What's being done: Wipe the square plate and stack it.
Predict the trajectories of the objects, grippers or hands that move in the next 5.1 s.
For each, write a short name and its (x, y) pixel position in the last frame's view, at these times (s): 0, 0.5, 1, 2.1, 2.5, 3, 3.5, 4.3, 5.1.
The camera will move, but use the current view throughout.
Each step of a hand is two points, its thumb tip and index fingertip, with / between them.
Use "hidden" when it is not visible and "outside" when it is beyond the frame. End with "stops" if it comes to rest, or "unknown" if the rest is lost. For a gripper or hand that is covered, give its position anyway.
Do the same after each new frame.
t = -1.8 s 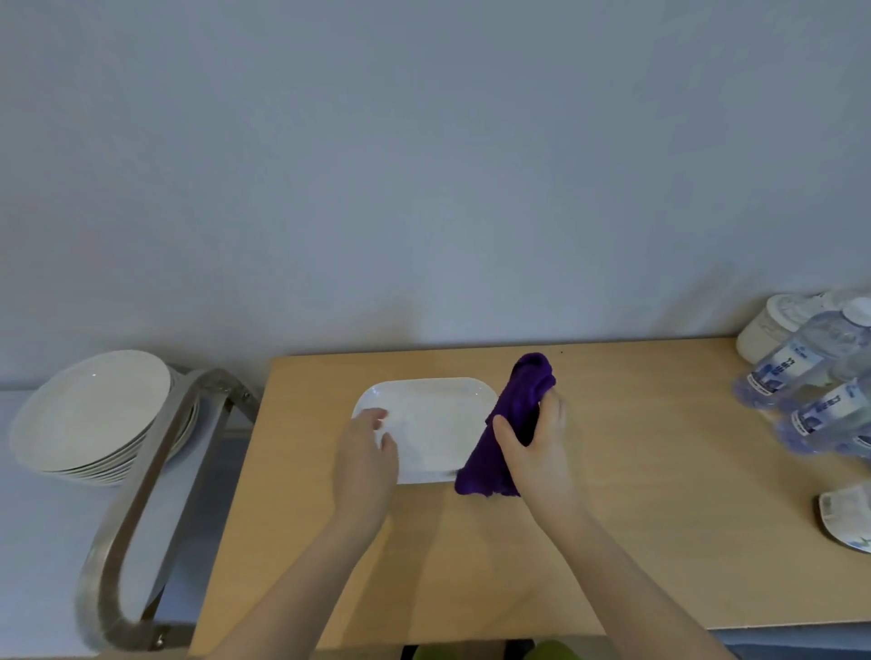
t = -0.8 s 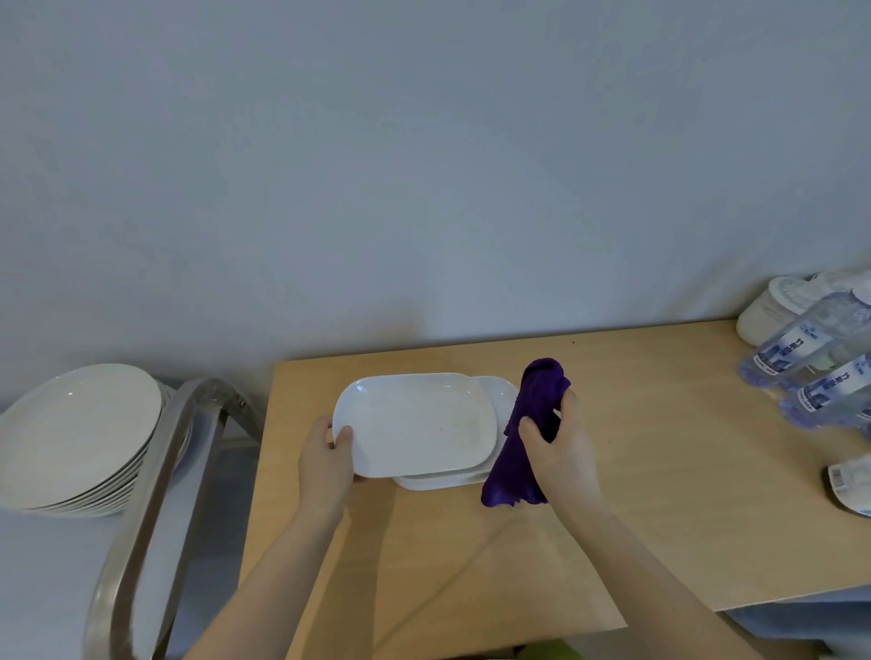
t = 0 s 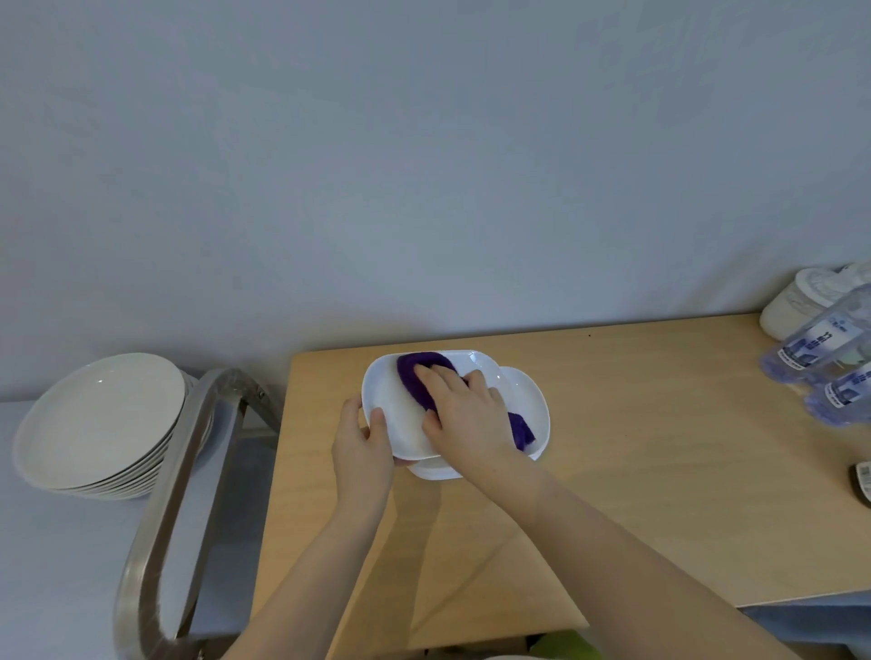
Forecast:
purple cloth: (442, 385) (470, 415) (468, 381) (495, 401) (467, 419) (492, 395) (477, 397) (446, 393) (501, 382)
white rounded rectangular plate: (434, 404) (429, 409) (458, 400) (455, 400) (455, 401) (446, 408) (480, 418) (473, 421) (466, 395)
left hand: (374, 406)/(379, 393) (366, 426)/(384, 418) (399, 388)/(406, 417) (403, 417)/(397, 386) (409, 436)/(395, 403) (389, 441)/(395, 414) (402, 392)/(430, 380) (395, 397)/(419, 380) (411, 421)/(410, 397)
right hand: (436, 407)/(420, 363) (481, 464)/(455, 425) (476, 391)/(451, 354) (467, 415)/(458, 419) (476, 419)/(488, 396) (487, 411)/(534, 365) (456, 389)/(469, 350) (429, 373)/(441, 350) (516, 401)/(545, 362)

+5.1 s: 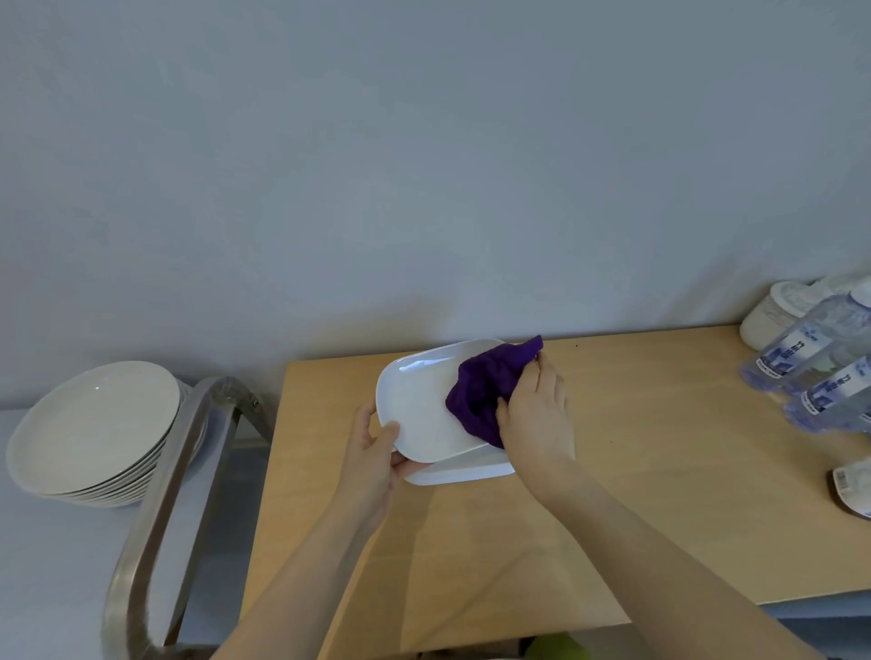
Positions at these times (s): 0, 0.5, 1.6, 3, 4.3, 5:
purple cloth: (490, 389) (442, 409) (491, 409) (511, 413) (497, 446) (517, 455)
white rounded rectangular plate: (455, 400) (462, 393) (380, 431) (341, 381) stops
left hand: (401, 425)/(399, 402) (401, 416)/(410, 405) (300, 436)/(321, 413) (286, 401)/(289, 396) (391, 428)/(404, 400) (417, 457)/(411, 455)
right hand: (504, 406)/(531, 369) (436, 408)/(486, 360) (491, 402)/(496, 397) (409, 372)/(405, 368) (457, 410)/(471, 390) (500, 530)/(520, 460)

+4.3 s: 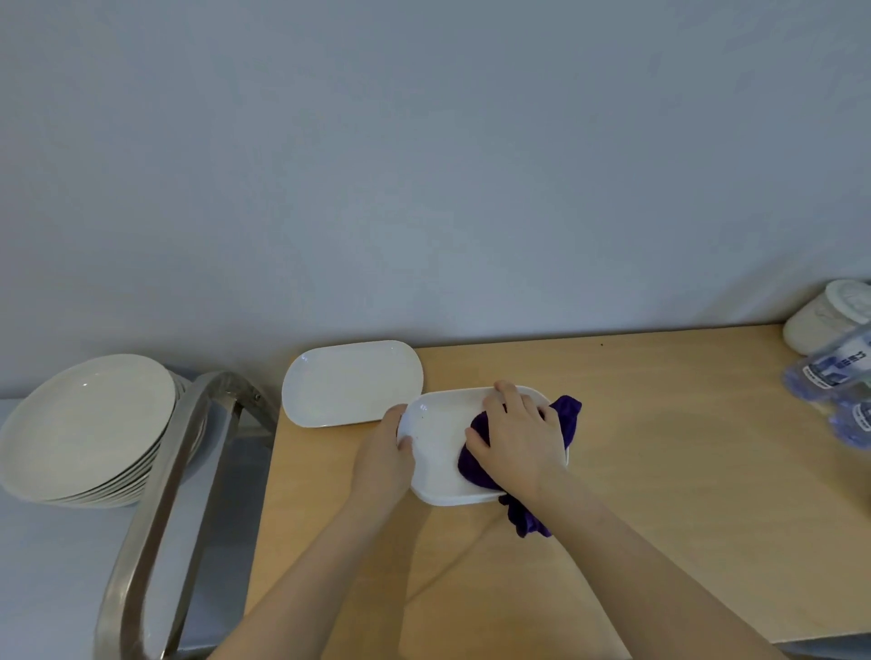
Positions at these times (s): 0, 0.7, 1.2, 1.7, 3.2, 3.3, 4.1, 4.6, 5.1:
purple cloth: (514, 459) (535, 468) (558, 487) (527, 476) (460, 431) (465, 441) (522, 458) (490, 471) (510, 459)
white rounded rectangular plate: (482, 442) (482, 442) (500, 464) (500, 456) (493, 429) (489, 426) (478, 400) (489, 394) (477, 387)
left hand: (400, 437)/(414, 406) (428, 471)/(421, 467) (423, 469)/(420, 465) (425, 458)/(447, 436) (411, 444)/(438, 419) (409, 450)/(433, 425) (407, 430)/(417, 396) (417, 434)/(438, 409) (414, 429)/(419, 395)
right hand: (472, 420)/(487, 396) (516, 553)/(540, 474) (559, 454)/(542, 433) (504, 428)/(492, 407) (437, 459)/(432, 440) (450, 474)/(443, 462) (511, 399)/(502, 383) (437, 444)/(428, 429) (460, 442)/(466, 454)

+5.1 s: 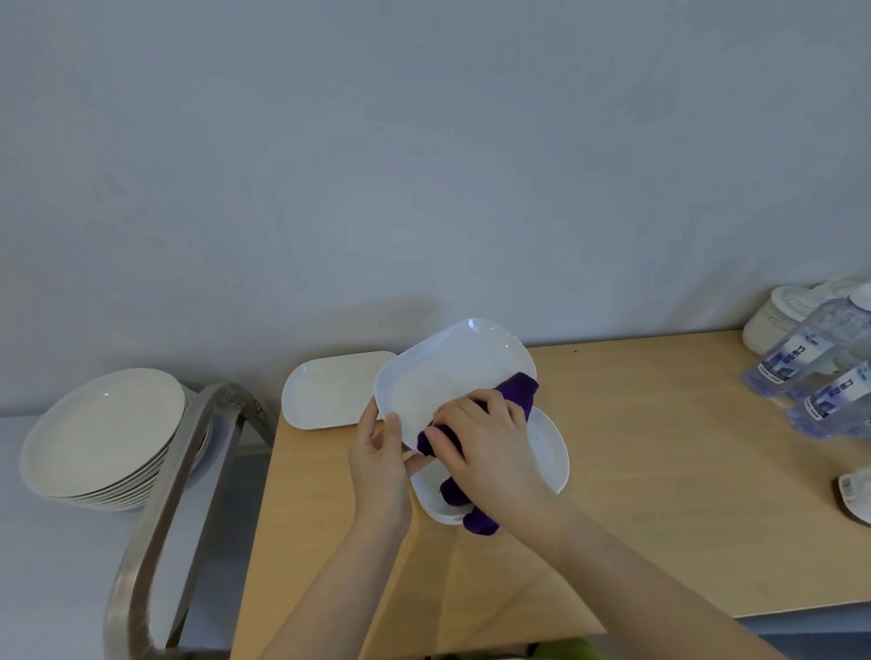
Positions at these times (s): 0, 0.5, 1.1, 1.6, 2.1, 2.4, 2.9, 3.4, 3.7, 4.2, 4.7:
purple cloth: (479, 440) (481, 430) (514, 447) (514, 433) (501, 443) (508, 441) (516, 441) (516, 448) (514, 444) (498, 449) (490, 460)
white rounded rectangular plate: (455, 384) (447, 386) (449, 409) (439, 402) (437, 376) (461, 395) (455, 410) (443, 417) (444, 420) (393, 419) (347, 388)
left hand: (395, 414)/(399, 384) (392, 425)/(382, 402) (379, 409)/(393, 384) (361, 376)/(390, 377) (452, 423)/(428, 377) (432, 418)/(445, 370) (410, 419)/(411, 392) (377, 426)/(398, 389) (379, 424)/(401, 391) (333, 439)/(346, 409) (273, 411)/(279, 385)
right hand: (433, 422)/(441, 437) (451, 429)/(481, 378) (503, 394)/(521, 372) (490, 372)/(498, 361) (495, 379)/(504, 379) (490, 378)/(504, 378) (512, 374)/(532, 384) (496, 368)/(501, 350) (471, 395)/(458, 370) (455, 404)/(445, 381) (450, 435)/(451, 409)

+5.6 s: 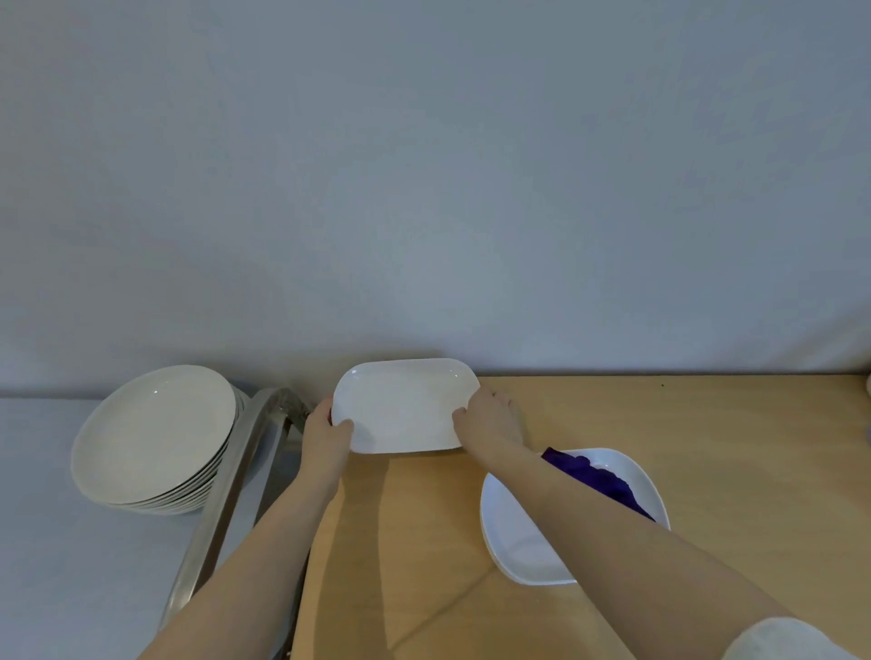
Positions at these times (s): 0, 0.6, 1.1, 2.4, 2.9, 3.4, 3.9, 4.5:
purple cloth: (596, 483) (596, 483) (596, 483) (598, 497) (600, 483) (591, 488) (562, 462) (542, 478)
white rounded rectangular plate: (574, 513) (574, 513) (574, 513) (574, 513) (568, 517) (564, 511) (562, 512) (548, 468)
left hand: (345, 429)/(355, 401) (344, 429)/(345, 406) (385, 430)/(366, 386) (477, 505)/(475, 469) (468, 517)/(476, 515) (455, 504)/(462, 502) (475, 506)/(495, 488) (473, 517)/(484, 479)
right hand: (471, 408)/(477, 403) (456, 412)/(472, 411) (463, 406)/(470, 380) (616, 501)/(600, 451) (610, 483)/(605, 430) (600, 488)/(594, 435) (574, 470)/(575, 420) (475, 506)/(488, 479)

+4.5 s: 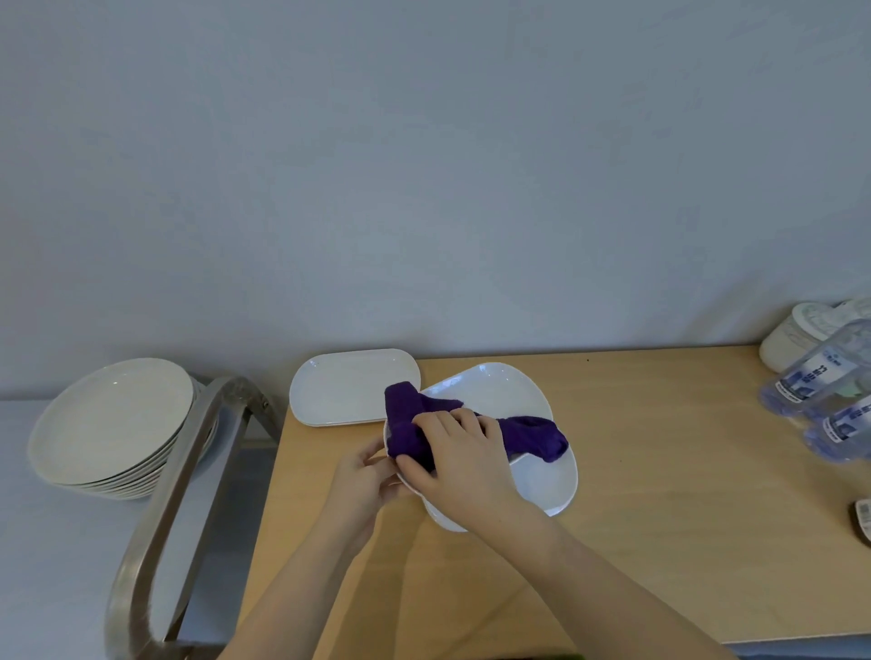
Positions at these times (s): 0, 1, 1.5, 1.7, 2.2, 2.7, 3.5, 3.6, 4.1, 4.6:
purple cloth: (460, 427) (483, 394) (455, 379) (419, 387) (467, 379) (475, 427) (487, 416) (490, 425) (499, 458) (516, 449)
white rounded rectangular plate: (471, 423) (446, 416) (473, 427) (479, 417) (442, 417) (478, 420) (444, 437) (426, 432) (360, 410) (367, 403)
left hand: (403, 467)/(413, 435) (385, 443)/(393, 421) (395, 434)/(415, 417) (403, 435)/(425, 419) (377, 438)/(388, 413) (419, 450)/(431, 425) (381, 450)/(385, 420) (363, 441)/(369, 413) (285, 427)/(297, 406) (293, 407)/(309, 402)
right hand: (400, 452)/(417, 434) (475, 422)/(477, 380) (448, 409)/(448, 377) (405, 423)/(416, 396) (466, 418)/(472, 392) (443, 476)/(445, 448) (478, 422)/(493, 397) (484, 433)/(498, 406) (445, 462)/(476, 433) (435, 460)/(404, 442)

